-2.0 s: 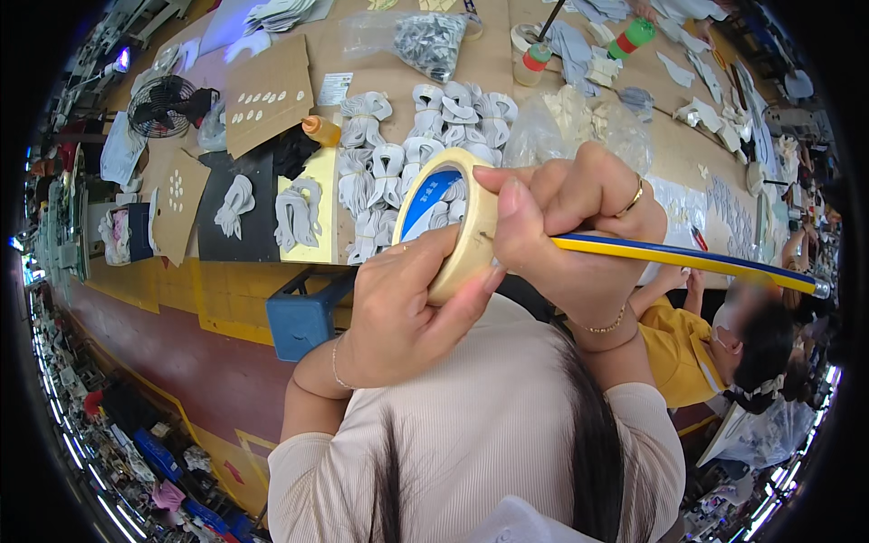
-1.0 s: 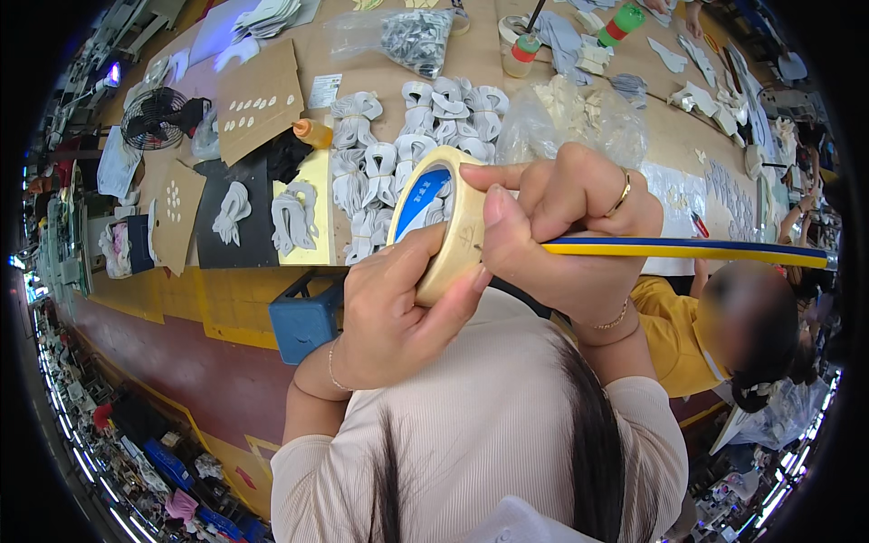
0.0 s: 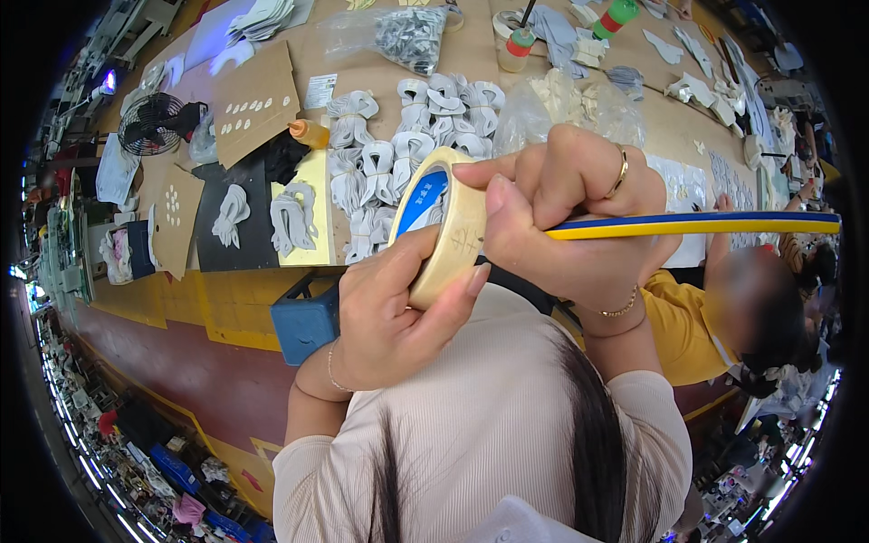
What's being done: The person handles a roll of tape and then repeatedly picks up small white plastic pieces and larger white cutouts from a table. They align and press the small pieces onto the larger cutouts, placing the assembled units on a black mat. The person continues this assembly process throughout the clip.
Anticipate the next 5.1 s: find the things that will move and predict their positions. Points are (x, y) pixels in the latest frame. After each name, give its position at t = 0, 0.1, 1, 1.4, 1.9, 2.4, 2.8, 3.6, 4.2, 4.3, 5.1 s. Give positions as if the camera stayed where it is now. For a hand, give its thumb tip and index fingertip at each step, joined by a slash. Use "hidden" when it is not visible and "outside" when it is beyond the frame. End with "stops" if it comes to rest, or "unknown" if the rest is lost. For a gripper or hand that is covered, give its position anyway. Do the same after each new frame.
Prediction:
roll of masking tape: (440, 225) (442, 226) (460, 210) (508, 177) (543, 130) (552, 137) (521, 194) (489, 240) (511, 238) (502, 231) (496, 210)
yellow and blue pencil: (672, 224) (672, 214) (648, 160) (653, 144) (663, 87) (661, 96) stops
right hand: (488, 179)/(548, 225) (492, 173)/(549, 217) (586, 131)/(600, 160) (654, 136)/(644, 141) (669, 76)/(677, 81) (591, 180)/(598, 143) (554, 247)/(570, 218) (519, 281)/(533, 260) (537, 270)/(555, 254) (549, 275)/(562, 245) (536, 231)/(543, 224)

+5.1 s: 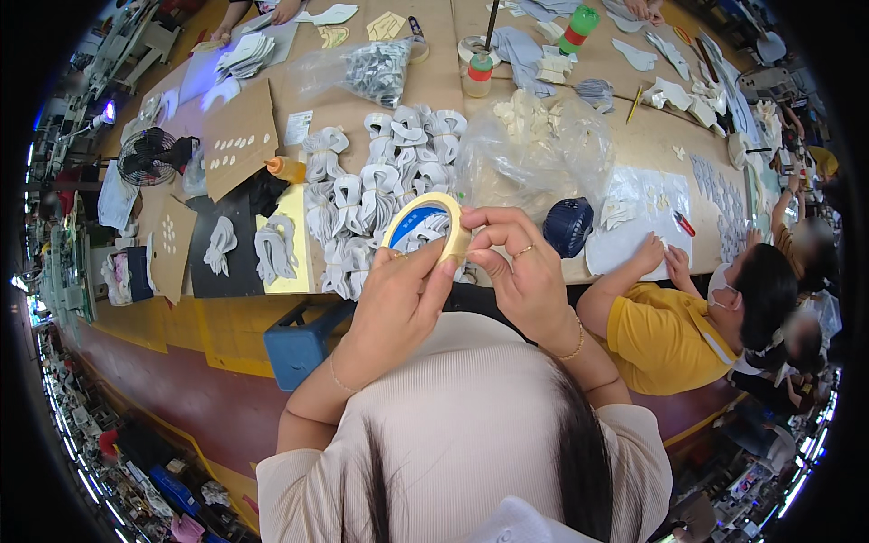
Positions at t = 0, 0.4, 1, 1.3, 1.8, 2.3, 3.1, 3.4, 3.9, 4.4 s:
roll of masking tape: (426, 235) (428, 235) (441, 233) (446, 245) (473, 245) (616, 108) (637, 96) stops
left hand: (450, 263)/(457, 243) (447, 261)/(454, 246) (437, 252)/(451, 243) (452, 268)/(456, 246) (474, 243)/(479, 255) (456, 209)/(435, 184) (424, 318)/(412, 285) (319, 365)/(305, 341) (263, 291)/(240, 275) (234, 240)/(235, 228)
right hand: (466, 252)/(475, 245) (466, 256)/(477, 248) (469, 257)/(477, 247) (475, 246)/(482, 238) (522, 239)/(541, 191) (627, 105)/(650, 109) (646, 107)/(656, 106) (506, 105)/(515, 98) (246, 219)/(250, 218) (234, 225)/(241, 223)

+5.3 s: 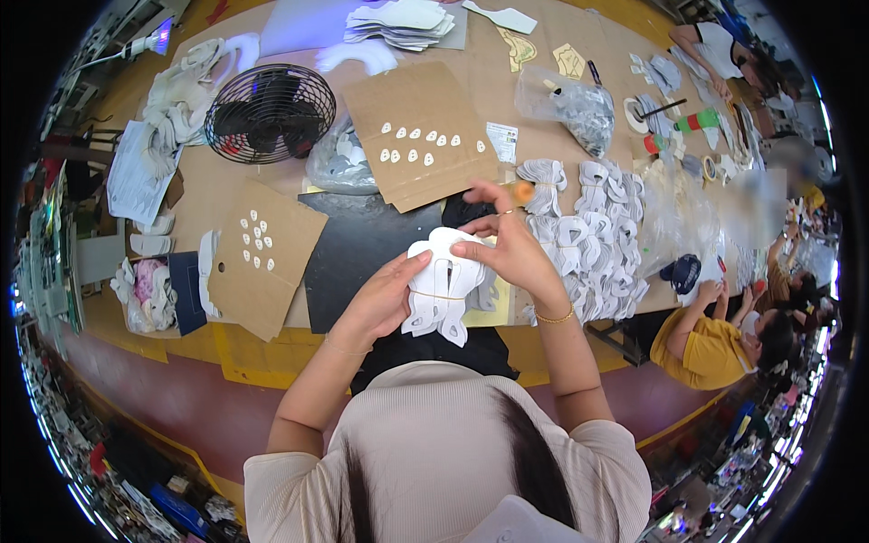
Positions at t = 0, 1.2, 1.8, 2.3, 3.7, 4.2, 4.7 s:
banded bundle of white cutouts: (443, 282) (540, 219) (559, 179) stops
loose stack of white cutouts: (486, 291) (486, 291) (486, 291) (486, 291) (486, 291) (473, 276) (487, 265)
left hand: (425, 249)/(444, 250) (465, 310)/(464, 302) (401, 370)/(398, 363) unknown
right hand: (458, 238)/(469, 199) (550, 210)/(560, 207) (425, 353)/(421, 345) (356, 80)/(337, 70) (428, 367)/(428, 357) (469, 268)/(485, 257) (488, 251)/(505, 231)

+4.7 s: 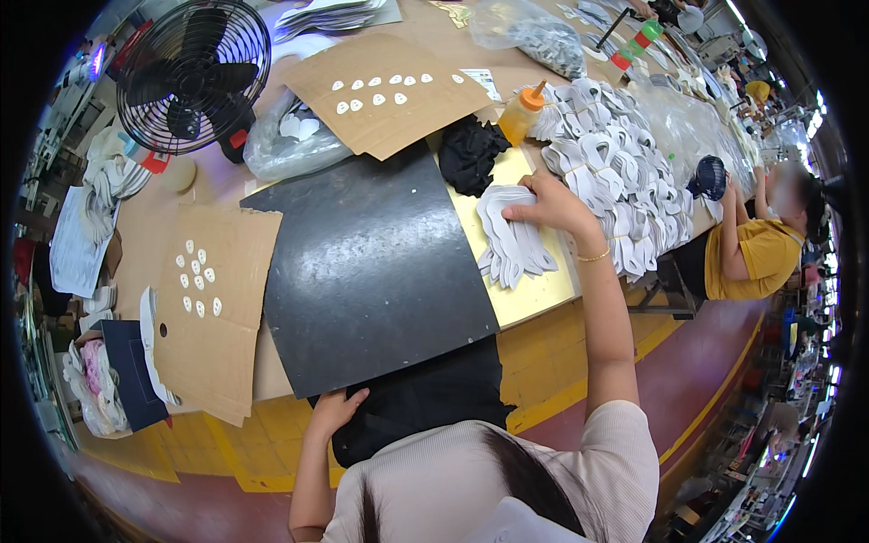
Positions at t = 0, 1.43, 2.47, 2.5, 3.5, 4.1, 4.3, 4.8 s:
loose stack of white cutouts: (513, 235) (498, 218) (509, 212) stops
single white U-shaped cutout: hidden hidden (510, 202) (510, 202) (534, 197) (535, 200) (554, 189) (575, 232)
small white two-hole plastic piece: (217, 307) (217, 307) (217, 307) (217, 307) (222, 305) (221, 304) (214, 307) (327, 305)
left hand: (367, 389)/(351, 370) (360, 433)/(354, 416) (230, 315)/(223, 315) (230, 314)/(222, 314) (231, 307)/(225, 305) (231, 305)/(225, 303) (219, 308)/(215, 304) (316, 314)/(310, 301)
right hand: (509, 216)/(518, 188) (506, 213)/(497, 193) (524, 198)/(526, 195) (525, 198)/(527, 194) (544, 195)/(548, 194) (546, 198)/(550, 197) (561, 190)/(563, 188) (582, 201)/(579, 187)

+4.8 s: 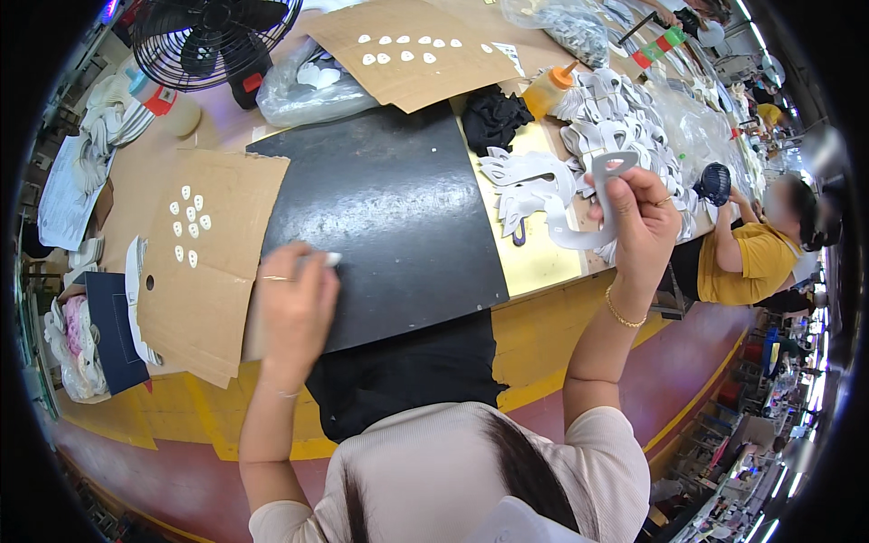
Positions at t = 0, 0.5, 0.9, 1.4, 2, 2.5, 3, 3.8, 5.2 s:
single white U-shaped cutout: (597, 206) (488, 257) (460, 277) (462, 275) (453, 277) (422, 271) (420, 259) stops
small white two-hole plastic piece: (333, 258) (380, 254) (385, 257) stops
left hand: (316, 270)/(311, 255) (375, 296)/(376, 263) (386, 276)/(377, 248) (377, 280)/(381, 250) (377, 277)/(381, 255) (383, 286)/(377, 278) (383, 290)/(375, 284) (383, 294)/(374, 284) (384, 291)/(371, 276)
right hand: (608, 178)/(605, 164) (476, 236)/(473, 233) (443, 271)/(440, 264) (449, 269)/(442, 264) (438, 271)/(433, 266) (410, 270)/(407, 260) (413, 268)/(406, 253) stops

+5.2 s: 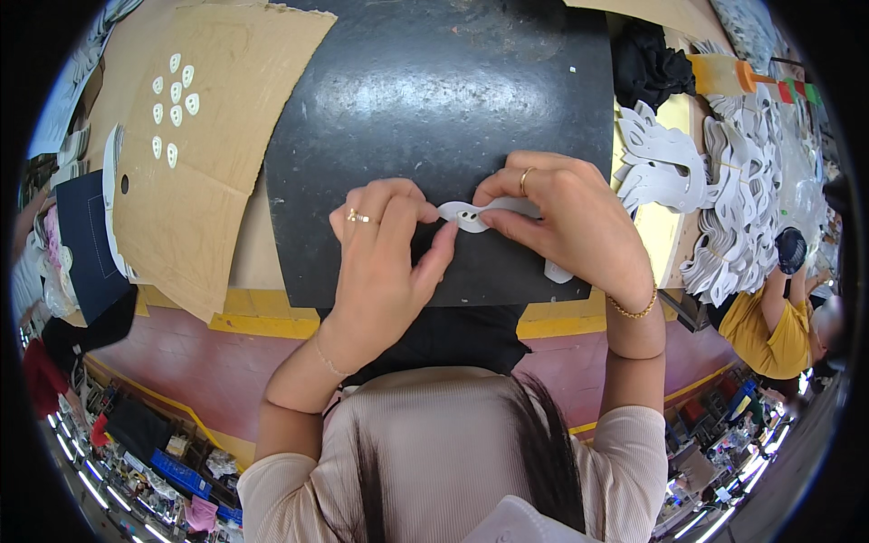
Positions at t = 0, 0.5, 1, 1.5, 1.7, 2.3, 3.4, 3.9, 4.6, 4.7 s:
single white U-shaped cutout: (501, 210) (499, 209) (499, 207) (503, 205) (503, 205) (507, 204) (496, 229) (492, 228) (476, 220) (499, 230)
left hand: (441, 235)/(431, 215) (450, 299)/(455, 280) (459, 296)/(462, 279) (465, 293)/(466, 277) (467, 291)/(468, 275) (487, 287)/(483, 264) (448, 291)/(467, 263) (446, 286)/(459, 263) (435, 286)/(460, 257) (435, 285)/(460, 256)
right hand: (492, 215)/(489, 196) (493, 215)/(489, 196) (494, 216)/(490, 196) (499, 213)/(494, 189) (501, 211)/(495, 189) (503, 206)/(506, 192) (508, 225)/(500, 204) (511, 235)/(493, 218) (501, 258)/(485, 217) (500, 249)/(489, 198)

